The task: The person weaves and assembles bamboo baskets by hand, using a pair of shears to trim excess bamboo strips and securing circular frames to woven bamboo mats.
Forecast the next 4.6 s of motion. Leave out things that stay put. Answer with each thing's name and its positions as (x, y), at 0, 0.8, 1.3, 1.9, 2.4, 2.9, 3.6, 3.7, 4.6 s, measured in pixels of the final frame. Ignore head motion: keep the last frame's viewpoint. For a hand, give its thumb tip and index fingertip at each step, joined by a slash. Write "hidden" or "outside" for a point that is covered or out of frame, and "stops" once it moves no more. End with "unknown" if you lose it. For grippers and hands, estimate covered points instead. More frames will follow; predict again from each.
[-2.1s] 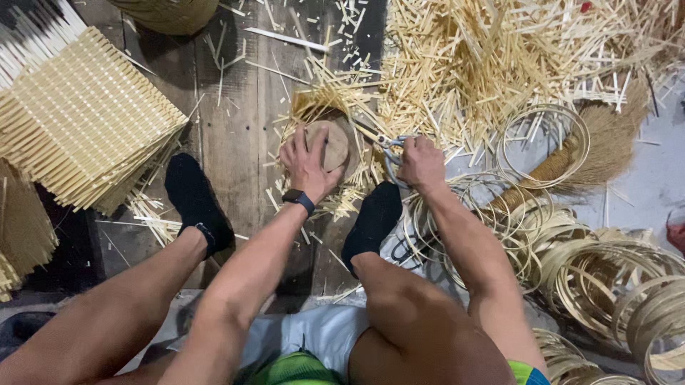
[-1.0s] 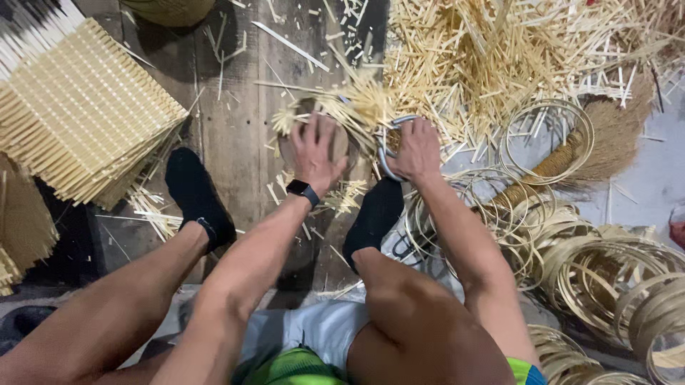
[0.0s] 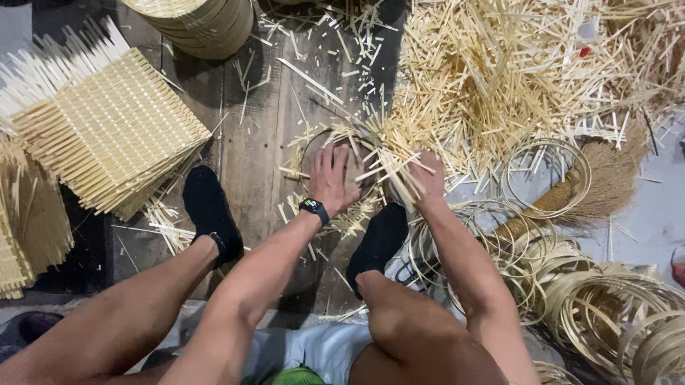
metal shears: (391, 166) (393, 168) (402, 157) (411, 162) (434, 172) (437, 211) (455, 139) (445, 142) (440, 150)
round wooden mold: (337, 168) (343, 164) (338, 166) (337, 166) (338, 171) (338, 160) (337, 154) (334, 155) (351, 177)
round woven bamboo basket: (337, 166) (343, 163) (338, 165) (337, 166) (338, 171) (337, 161) (338, 156) (334, 156) (351, 177)
trimmed fringe of bamboo strips: (391, 158) (404, 166) (389, 167) (401, 180) (419, 171) hidden hidden hidden hidden
heap of bamboo offcuts: (498, 80) (498, 80) (498, 80) (498, 80) (498, 80) (498, 80) (589, 86) (557, 89) (557, 89)
left hand: (358, 191)/(344, 146) (353, 193)/(355, 148) (351, 193)/(361, 153) (351, 193)/(357, 151) (333, 205)/(363, 167) (360, 181)/(340, 131) (334, 137)/(316, 111) (330, 127)/(317, 115) (318, 141)/(314, 141)
right hand: (410, 168)/(414, 158) (394, 169)/(410, 148) (402, 169)/(415, 162) (414, 174)/(422, 168) (438, 175)/(441, 171) (437, 219)/(447, 223) (455, 149)/(462, 159) (437, 169)/(449, 171) (383, 187)/(384, 189)

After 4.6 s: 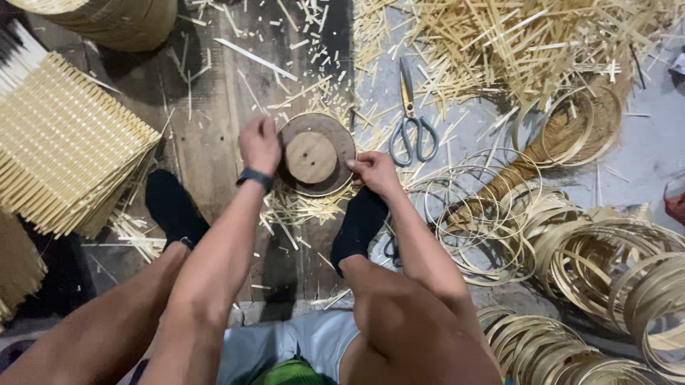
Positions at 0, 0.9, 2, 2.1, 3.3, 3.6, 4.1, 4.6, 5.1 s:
round wooden mold: (315, 155) (305, 144) (354, 166) (358, 169) (363, 174) (364, 170) (364, 168) (328, 152) (313, 148)
round woven bamboo basket: (315, 155) (304, 146) (288, 143) (281, 139) (276, 87) outside outside outside outside
woven bamboo mat: (59, 134) (59, 134) (59, 134) (59, 134) (59, 134) (59, 134) (59, 134) (59, 134) (26, 136)
left hand: (274, 121)/(270, 121) (293, 181)/(297, 175) (245, 120)/(247, 116) (236, 116)/(240, 113) (269, 151)/(280, 131) (69, 8)/outside (67, 4)/outside (75, 30)/outside (110, 133)/(56, 102)
right hand: (350, 162)/(352, 164) (331, 173)/(329, 180) (383, 169)/(361, 158) (384, 174)/(363, 166) (393, 177)/(376, 167) (392, 173)/(378, 164) (389, 174)/(376, 163) (352, 157)/(343, 150) (348, 159)/(337, 163)

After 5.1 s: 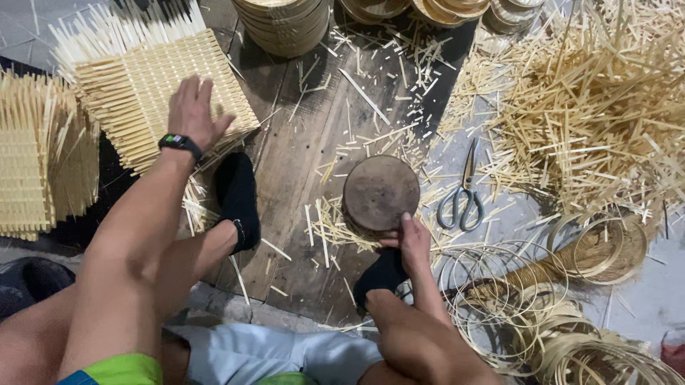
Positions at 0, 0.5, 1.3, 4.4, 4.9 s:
round woven bamboo basket: (278, 2) (293, 2) (304, 16) stops
left hand: (233, 119)/(208, 80) outside outside/(251, 10) unknown
right hand: (410, 214)/(395, 214) (425, 162)/(430, 145) outside/(360, 2) outside outside

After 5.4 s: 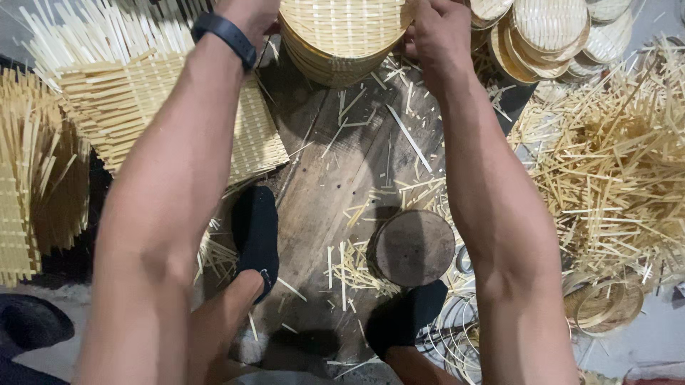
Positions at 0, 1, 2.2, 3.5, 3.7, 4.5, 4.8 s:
round wooden mold: (414, 247) (414, 247) (413, 243) (393, 290) hidden hidden hidden
woven bamboo mat: (155, 107) (155, 107) (167, 105) (383, 280) (386, 231) (383, 213) (377, 208)
left hand: outside outside/(281, 9) (206, 139)/(182, 105) (349, 268)/(363, 253) (352, 270)/(366, 257) (347, 203)/(339, 184) (347, 201)/(326, 162)
right hand: outside/(401, 6) (413, 4)/(394, 28) (422, 250)/(413, 249) (433, 249)/(410, 237) (435, 240)/(420, 231) (406, 233)/(413, 227) (501, 255)/(501, 252)

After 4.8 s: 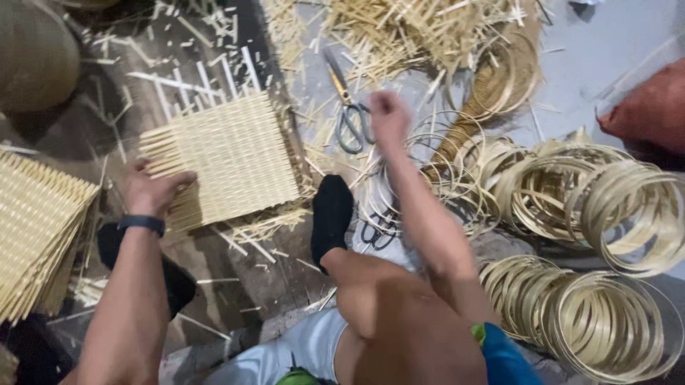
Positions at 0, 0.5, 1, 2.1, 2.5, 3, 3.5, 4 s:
bamboo ring frame: hidden (510, 62) (300, 161) (206, 151) (209, 160) (213, 153) (227, 148) (230, 148)
left hand: (193, 177)/(154, 163) (184, 164)/(114, 134) (238, 129)/(250, 116) (88, 135)/(147, 141) (115, 117)/(125, 147) (127, 141)/(138, 145) (183, 159)/(177, 154) (190, 159)/(177, 153)
right hand: (376, 103)/(375, 100) (492, 92)/(488, 89) (373, 137)/(363, 121) (259, 105)/(251, 104) (278, 89)/(260, 115) (265, 121)/(269, 112) (267, 137)/(271, 124) (270, 136)/(275, 126)

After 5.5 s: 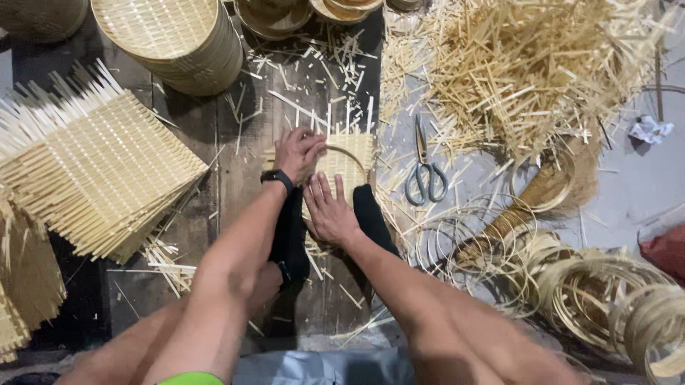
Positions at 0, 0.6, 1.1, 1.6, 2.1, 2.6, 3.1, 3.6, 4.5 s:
metal shears: (423, 163) (423, 163) (423, 163) (423, 163) (426, 166) (414, 176) (392, 194) (378, 185) (377, 188)
round wooden mold: hidden hidden hidden hidden (326, 195) (323, 195) (323, 181) (335, 194) (338, 204)
woven bamboo mat: (332, 171) (331, 169) (322, 179) (322, 184) (330, 201) (323, 196) (321, 177) (333, 186) (340, 195)
left hand: (323, 146)/(323, 139) (322, 145)/(324, 139) (317, 142)/(316, 144) (328, 159)/(317, 143) (314, 236)/(323, 222) (347, 211)/(331, 168) (345, 208)/(331, 163) (348, 225)/(344, 177) (340, 238)/(359, 196)
right hand: (305, 221)/(307, 187) (304, 220)/(305, 186) (331, 145)/(330, 145) (384, 139)/(382, 139) (429, 200)/(436, 190) (410, 202)/(416, 194) (392, 209)/(407, 194) (396, 195)/(403, 184) (394, 202)/(403, 191)

